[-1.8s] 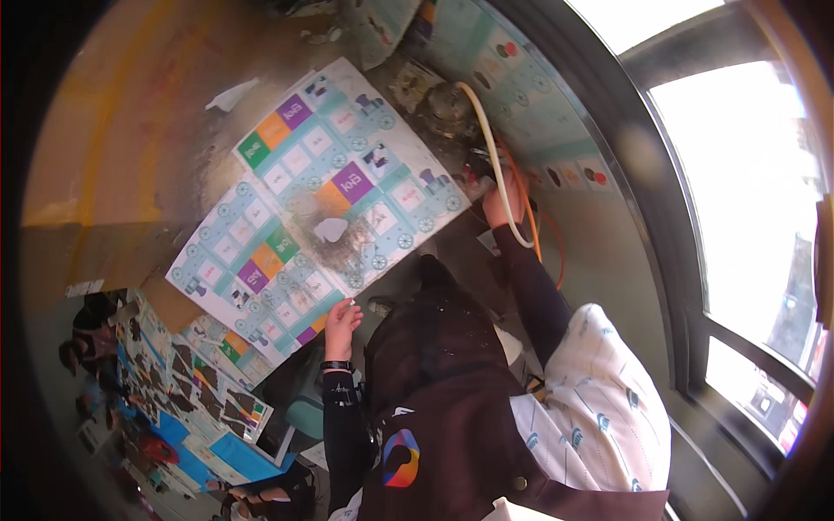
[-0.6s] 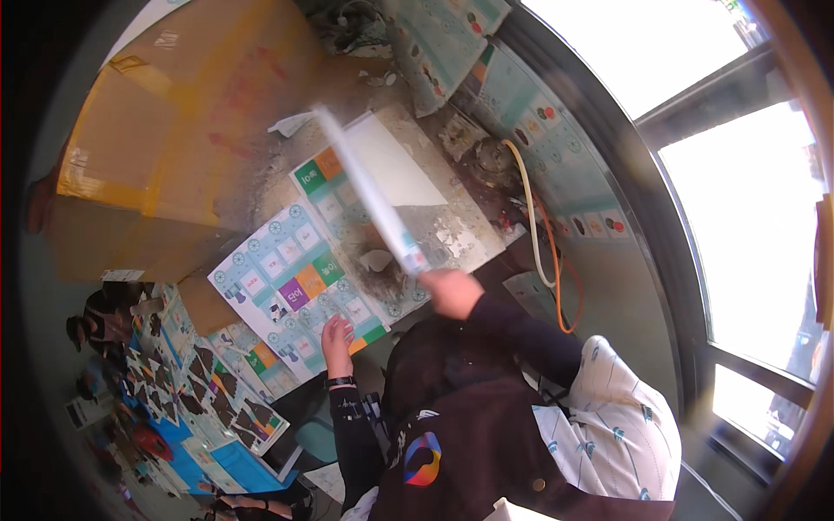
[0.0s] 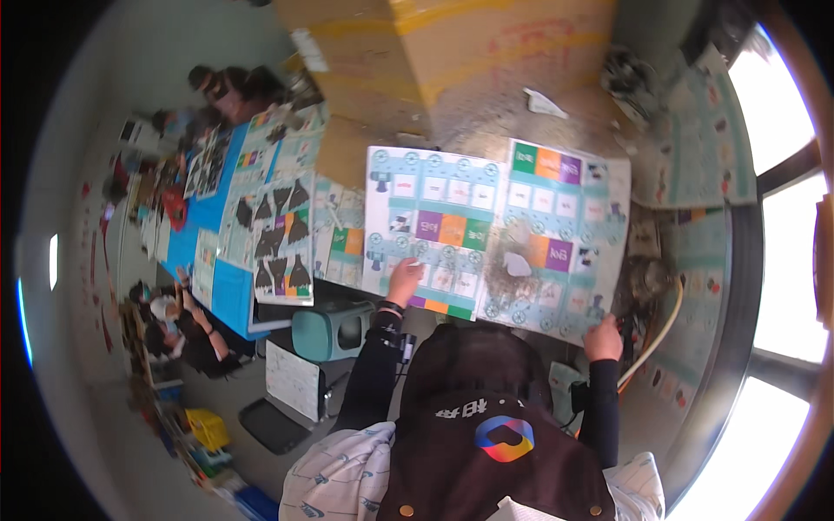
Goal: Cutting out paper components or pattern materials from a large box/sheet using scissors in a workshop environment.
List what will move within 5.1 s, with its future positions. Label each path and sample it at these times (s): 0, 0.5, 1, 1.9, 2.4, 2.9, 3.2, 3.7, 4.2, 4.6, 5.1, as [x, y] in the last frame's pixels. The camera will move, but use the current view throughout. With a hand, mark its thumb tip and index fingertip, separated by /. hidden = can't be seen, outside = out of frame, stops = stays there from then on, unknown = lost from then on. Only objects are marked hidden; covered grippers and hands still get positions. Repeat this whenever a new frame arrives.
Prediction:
large taped cardboard box: [450, 65] [450, 65] [450, 65] [421, 55] [411, 56] [426, 43] [379, 62] [301, 29] [311, 56] [367, 28] [401, 14]
left hand: [425, 266]/[420, 260] [368, 240]/[362, 236] [390, 250]/[382, 241] [392, 213]/[384, 206] [389, 227]/[388, 219] [389, 232]/[389, 223] [360, 216]/[367, 205] [238, 108]/[234, 84] [242, 102]/[231, 72] [192, 81]/[185, 45] [214, 49]/[212, 47]
right hand: [593, 329]/[609, 315] [366, 191]/[359, 173] [329, 182]/[335, 168] [289, 131]/[306, 136] [287, 112]/[303, 128] [285, 90]/[302, 110] [289, 120]/[302, 133] [283, 177]/[296, 178] [270, 40]/outside [617, 49]/[689, 77] outside/[633, 4]

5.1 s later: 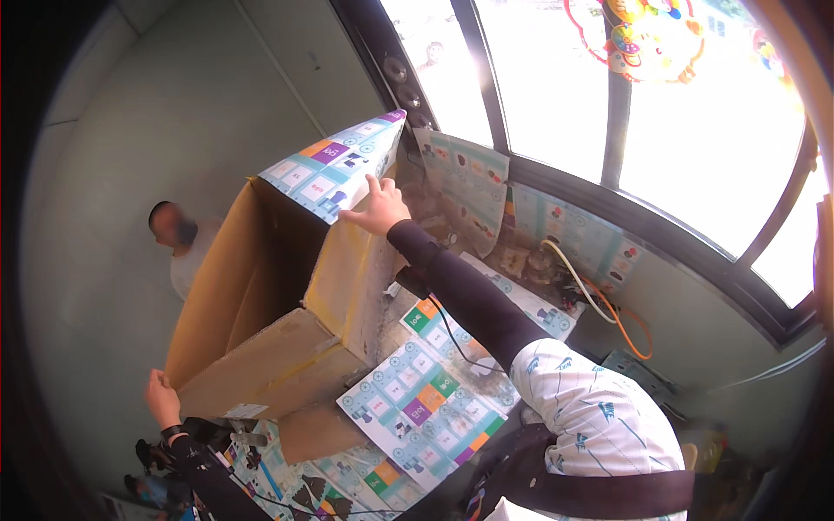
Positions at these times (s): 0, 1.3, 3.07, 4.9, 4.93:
large taped cardboard box: [280, 293] [342, 338] [389, 318] [328, 252] [325, 251]
left hand: [163, 382]/[160, 380] [269, 519]/[249, 492] [346, 403]/[320, 375] [208, 359]/[204, 362] [207, 354]/[203, 357]
right hand: [342, 217]/[376, 176] [435, 260]/[389, 227] [356, 398]/[360, 389] [450, 247]/[451, 248] [445, 247]/[446, 250]

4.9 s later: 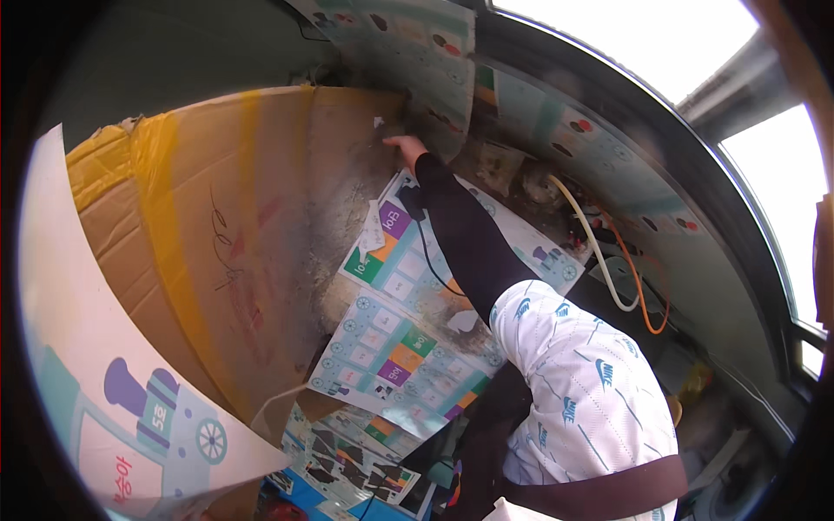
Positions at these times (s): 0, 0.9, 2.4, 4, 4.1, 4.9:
large taped cardboard box: [208, 267] [217, 237] [220, 303] [236, 404] [238, 400] [286, 434]
left hand: [194, 504]/[192, 500] [173, 484]/[180, 483] [184, 488]/[187, 482] [122, 453]/[110, 435] [113, 442]/[102, 423] [76, 423]/[65, 390]
right hand: [396, 136]/[399, 135] [389, 189]/[404, 189] [392, 118]/[432, 74] [492, 311]/[504, 292] [484, 318]/[496, 301] [457, 348]/[461, 330]

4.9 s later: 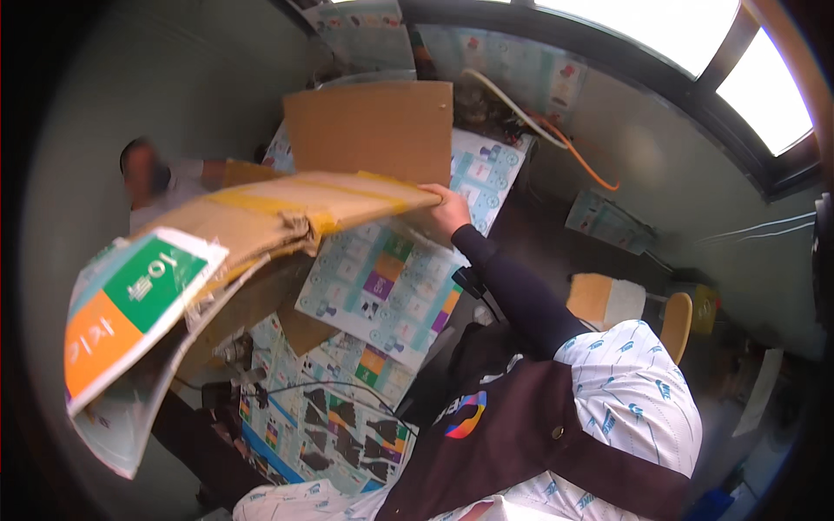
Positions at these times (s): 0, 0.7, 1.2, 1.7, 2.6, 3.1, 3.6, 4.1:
large taped cardboard box: [267, 234] [277, 254] [228, 286] [245, 277] [241, 261] [273, 229] [250, 242] [241, 344]
left hand: [86, 188]/[92, 172] [108, 231]/[115, 209] [132, 268]/[109, 271] [379, 405]/[350, 407] [450, 519]/outside [363, 432]/[333, 438] [211, 316]/[180, 303] [266, 372]/[234, 392]
right hand: [421, 201]/[422, 187] [439, 228]/[435, 214] [435, 138]/[441, 122] [424, 125]/[411, 118] [372, 98]/[373, 91] [398, 86]/[391, 74] [417, 96]/[415, 86] [412, 254]/[418, 250]

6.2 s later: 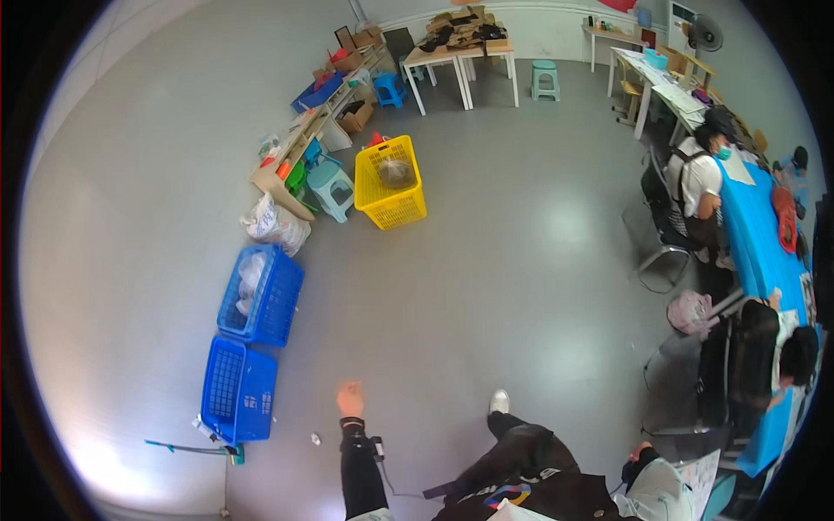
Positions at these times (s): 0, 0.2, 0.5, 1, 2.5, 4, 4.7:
left hand: [374, 372]/[372, 372] [401, 336]/[402, 352] [408, 292]/[407, 297] [427, 147]/[426, 152] [367, 101]/[368, 105] [373, 44]/[372, 47] [378, 48]/[381, 50]
right hand: [629, 463]/[630, 460] [604, 384]/[606, 389] [597, 237]/[598, 242] [582, 200]/[585, 203] [414, 57]/[416, 59] [390, 26]/[388, 28] [388, 39]/[389, 41]

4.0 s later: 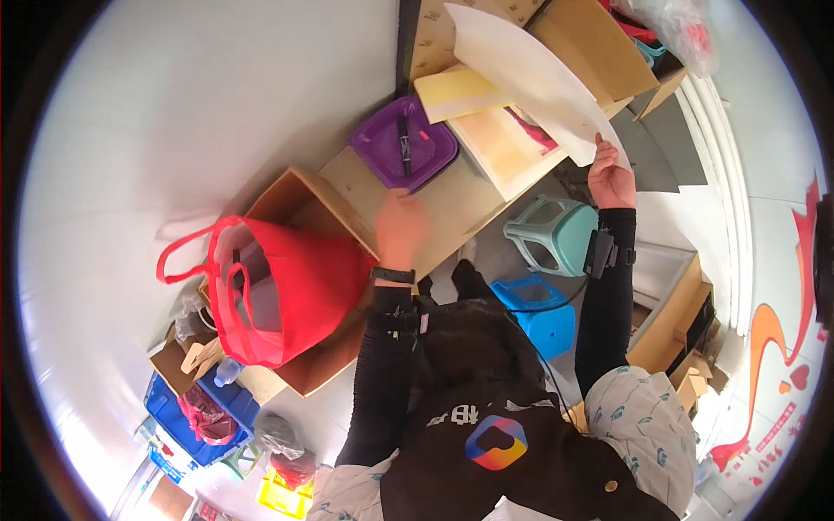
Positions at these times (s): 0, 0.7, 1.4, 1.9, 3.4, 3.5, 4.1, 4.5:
painting of a vase on white paper: [537, 81] [522, 118] [518, 30] [533, 42] hidden hidden hidden hidden
stack of yellowish painted sheets: [502, 130] [505, 88] [506, 50] [506, 57] hidden hidden hidden hidden
black scissors: hidden hidden [476, 117] hidden hidden hidden [284, 507] outside
left hand: [417, 198]/[406, 194] [426, 212]/[443, 207] [485, 93]/[472, 78] [496, 91]/[484, 77] outside outside outside outside
right hand: [612, 148]/[597, 134] [535, 156]/[530, 161] [490, 119]/[490, 123] [524, 85]/[524, 87] [287, 390]/[281, 380] [286, 398]/[280, 388] [291, 512]/[289, 505] outside

